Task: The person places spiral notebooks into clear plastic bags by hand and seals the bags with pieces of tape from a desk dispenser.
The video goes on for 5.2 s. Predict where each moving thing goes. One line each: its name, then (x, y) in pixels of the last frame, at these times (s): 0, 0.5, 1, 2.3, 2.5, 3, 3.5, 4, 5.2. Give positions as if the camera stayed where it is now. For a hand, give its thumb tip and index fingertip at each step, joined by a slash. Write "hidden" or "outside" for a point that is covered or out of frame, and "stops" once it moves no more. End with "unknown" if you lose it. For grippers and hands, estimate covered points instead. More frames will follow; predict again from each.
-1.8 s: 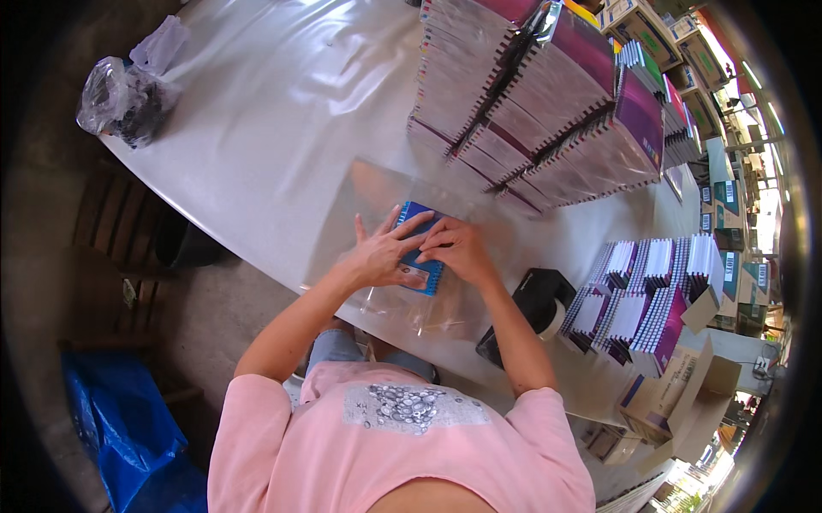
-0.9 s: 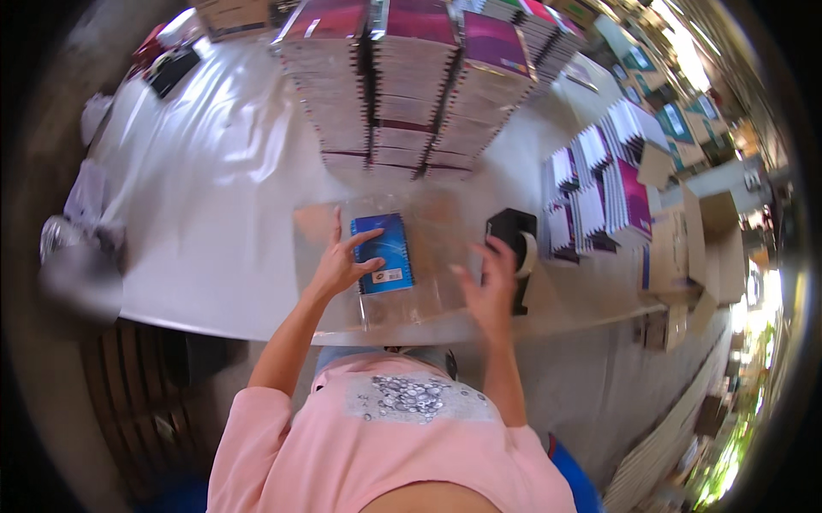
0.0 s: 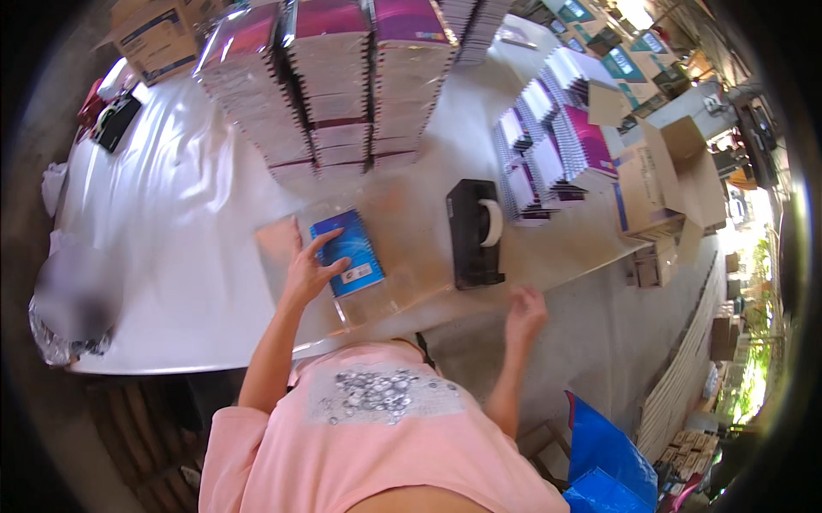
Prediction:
left hand: (345, 262)/(334, 230) (354, 262)/(341, 225) (363, 263)/(312, 240) (335, 297)/(354, 271) (331, 300)/(354, 271) (330, 246)/(331, 210) (334, 280)/(350, 242) (326, 318)/(355, 265) (314, 311)/(357, 271)
right hand: (499, 287)/(499, 282) (342, 256)/(336, 195) (358, 257)/(370, 226) (384, 289)/(381, 251) (383, 280)/(366, 253) (374, 281)/(356, 258) (377, 280)/(357, 253) (502, 262)/(513, 255) (485, 272)/(482, 268)

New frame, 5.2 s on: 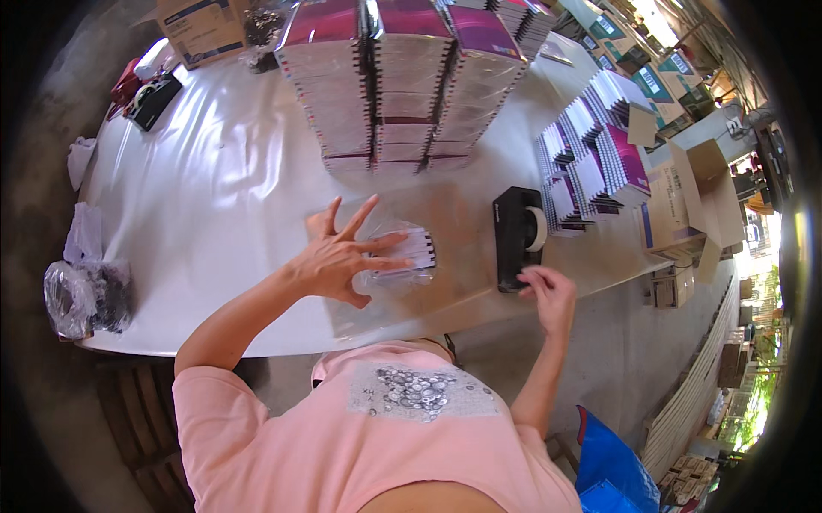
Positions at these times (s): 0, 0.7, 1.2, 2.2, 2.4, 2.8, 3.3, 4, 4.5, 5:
left hand: (362, 303)/(409, 265) (355, 304)/(413, 272) (402, 283)/(411, 266) (392, 235)/(386, 218) (384, 223)/(392, 214) (395, 225)/(389, 201) (379, 237)/(377, 212) (390, 272)/(403, 257) stops
right hand: (528, 273)/(524, 270) (403, 253)/(416, 247) (445, 290)/(433, 249) (408, 246)/(413, 213) (407, 245)/(401, 214) (403, 241)/(398, 228) (397, 243)/(399, 238) (542, 264)/(549, 261) (533, 266)/(526, 267) (536, 294)/(534, 291)

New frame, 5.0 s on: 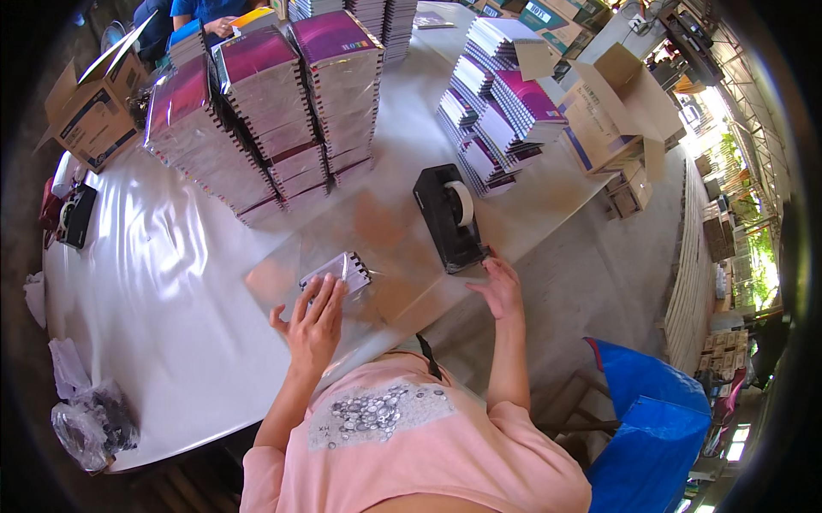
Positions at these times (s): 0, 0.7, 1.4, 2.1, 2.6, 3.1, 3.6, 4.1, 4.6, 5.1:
clear plastic wrapper: (337, 280) (338, 279) (337, 282) (361, 278) (329, 289) (332, 290) (327, 294) (334, 287) stops
left hand: (334, 301)/(339, 284) (335, 304)/(338, 284) (343, 308)/(343, 282) (350, 287)/(316, 227) (337, 310)/(307, 272) (330, 314)/(293, 289) (333, 319)/(281, 282) (332, 336)/(310, 294) (333, 324)/(323, 272) (321, 328)/(314, 287)
right hand: (488, 262)/(485, 260) (473, 268)/(472, 259) (350, 293)/(350, 306) (326, 348)/(318, 337) (340, 316)/(324, 251) (374, 304)/(353, 258) (376, 280)/(365, 253) (374, 310)/(345, 280) (385, 312)/(343, 296) (374, 296)/(345, 284)

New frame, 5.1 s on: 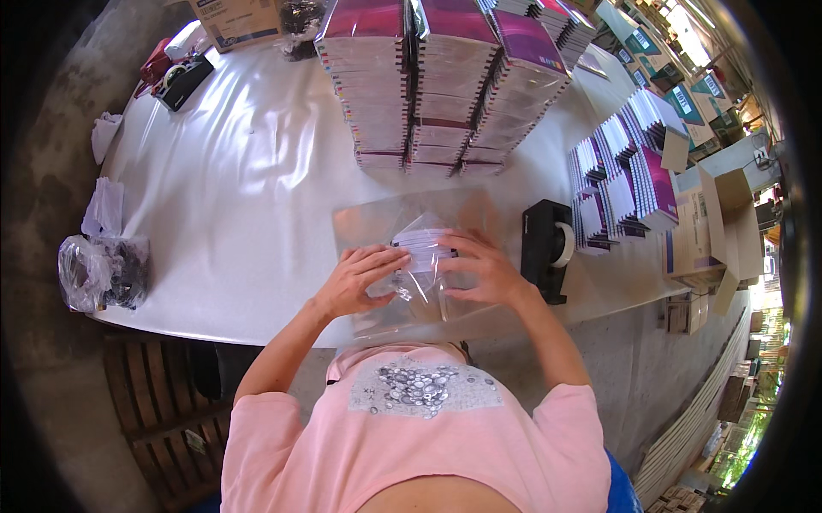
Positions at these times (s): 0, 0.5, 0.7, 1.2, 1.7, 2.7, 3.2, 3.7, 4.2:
clear plastic wrapper: (423, 262) (426, 262) (423, 259) (421, 258) (422, 259) (422, 259) (425, 259) (424, 257) (423, 244)
left hand: (388, 293)/(407, 253) (389, 289)/(430, 254) (386, 289)/(429, 254) (383, 290)/(429, 255) (371, 292)/(434, 261) (371, 295)/(437, 258) (377, 292)/(442, 259) (415, 281)/(440, 261) (420, 261)/(415, 247)
right hand: (452, 289)/(436, 266) (458, 285)/(442, 266) (454, 241)/(441, 233) (502, 192)/(502, 180) (555, 285)/(548, 290) (474, 245)/(483, 195) (490, 255)/(467, 194) (473, 252)/(484, 222) (436, 254)/(436, 237)

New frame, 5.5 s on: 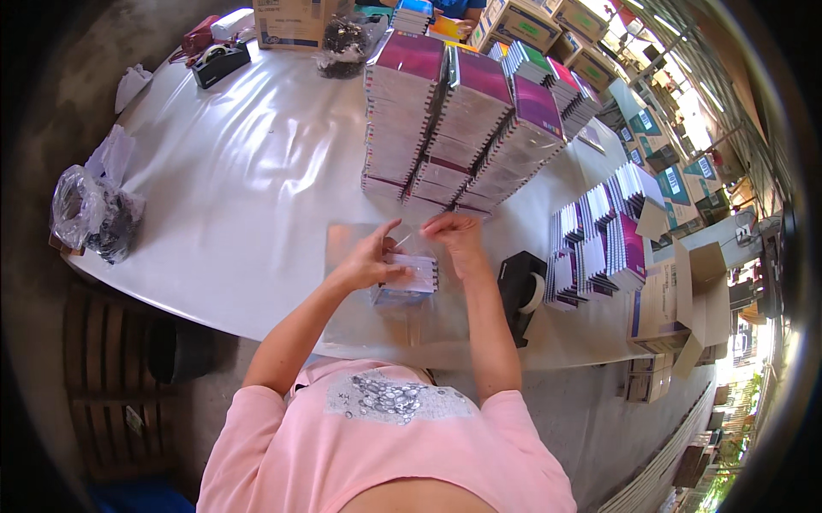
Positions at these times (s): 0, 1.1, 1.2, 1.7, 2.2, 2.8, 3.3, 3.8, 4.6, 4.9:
bundle of small spiral notebooks: (406, 276) (407, 280) (407, 277) (403, 279) (408, 282) (406, 281) (408, 279) (409, 282) (409, 275) (519, 315)
clear plastic wrapper: (406, 269) (407, 280) (407, 277) (403, 279) (408, 282) (406, 281) (408, 279) (409, 282) (409, 275) (519, 315)
left hand: (409, 275)/(398, 222) (396, 269)/(403, 262) (393, 273)/(403, 259) (389, 298)/(408, 265) (388, 301)/(410, 287) (388, 300)/(411, 287) (390, 301)/(413, 286) (393, 307)/(411, 284) (397, 293)/(422, 255) (476, 363)/(518, 367)
right hand: (429, 231)/(427, 221) (408, 274)/(411, 265) (408, 276)/(412, 267) (421, 309)/(408, 293) (517, 327)/(512, 334) (516, 361)/(519, 352) (492, 335)/(488, 329) (414, 295)/(399, 309) (444, 330)/(443, 338) (548, 351)/(534, 310)

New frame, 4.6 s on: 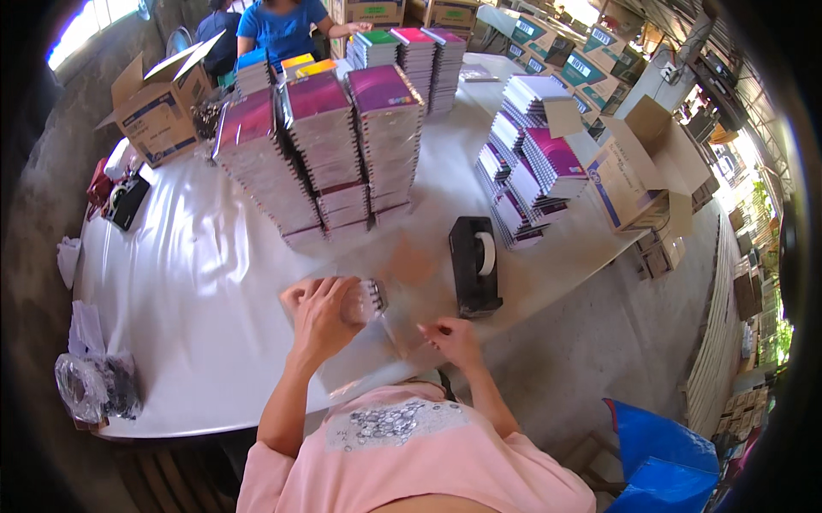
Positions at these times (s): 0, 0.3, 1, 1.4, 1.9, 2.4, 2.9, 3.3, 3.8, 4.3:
bundle of small spiral notebooks: (356, 304) (466, 288) (518, 280) stops
clear plastic wrapper: (356, 304) (466, 288) (518, 280) stops
bundle of small spiral notebooks: (555, 162) (555, 162) (555, 162) (555, 162) (553, 161) (475, 244) (368, 328) (368, 319) (371, 306) (369, 307)
left hand: (357, 324)/(356, 281) (456, 349)/(493, 335) unknown
right hand: (421, 330)/(427, 337) (518, 303)/(489, 270) (522, 289)/(529, 263) (552, 201)/(549, 168) (559, 192)/(554, 168) (515, 269)/(509, 216) (395, 346)/(352, 291) (368, 343)/(371, 297) (378, 307)/(371, 278) (373, 301)/(371, 288)

